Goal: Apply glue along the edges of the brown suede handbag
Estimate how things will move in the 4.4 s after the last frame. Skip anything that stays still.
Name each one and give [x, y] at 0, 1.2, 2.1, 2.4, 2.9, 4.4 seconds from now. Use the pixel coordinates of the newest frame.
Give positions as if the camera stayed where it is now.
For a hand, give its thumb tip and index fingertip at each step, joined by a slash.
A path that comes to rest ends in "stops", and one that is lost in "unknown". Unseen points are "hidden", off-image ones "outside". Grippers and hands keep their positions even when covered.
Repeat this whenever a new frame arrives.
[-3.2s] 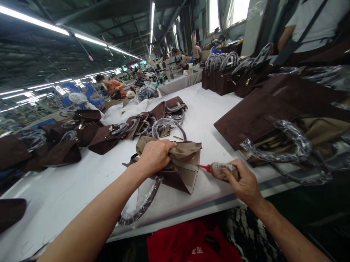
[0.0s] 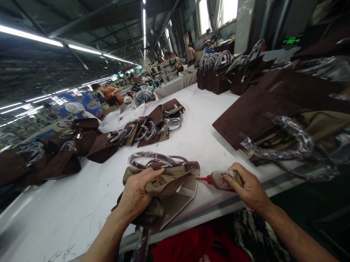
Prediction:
brown suede handbag with olive lining: [163, 191] [163, 198] [162, 202] [162, 204] [162, 207] [164, 204]
glue bottle with red nozzle: [223, 180] [222, 192] [221, 196] [221, 196] [224, 196] [225, 208]
left hand: [156, 178]/[165, 170] [154, 190]/[162, 180] [153, 194]/[162, 185] [154, 197]/[163, 188] [154, 203]/[162, 193] [155, 204]/[162, 195]
right hand: [225, 174]/[229, 178] [225, 183]/[227, 187] [225, 188]/[228, 192] [225, 188]/[227, 192] [225, 190]/[229, 195] [227, 196]/[229, 201]

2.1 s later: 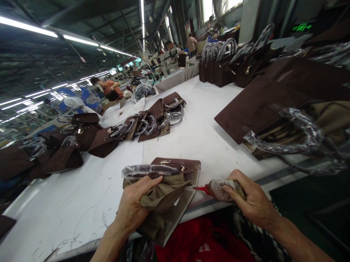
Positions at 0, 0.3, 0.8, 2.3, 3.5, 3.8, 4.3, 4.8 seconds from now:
glue bottle with red nozzle: [223, 190] [224, 190] [227, 190] [227, 201] [225, 219] [223, 226] [219, 244] [218, 234]
left hand: [155, 187]/[164, 178] [155, 190]/[164, 181] [155, 196]/[163, 187] [157, 196]/[164, 188] [158, 196]/[165, 187] [158, 197]/[165, 187] [160, 197]/[165, 187] [161, 197]/[166, 187]
right hand: [228, 182]/[230, 186] [227, 182]/[230, 186] [228, 184]/[232, 189] [230, 190]/[232, 195] [226, 203]/[228, 207] [224, 210]/[226, 214] [220, 227]/[221, 229] [219, 230]/[220, 231]

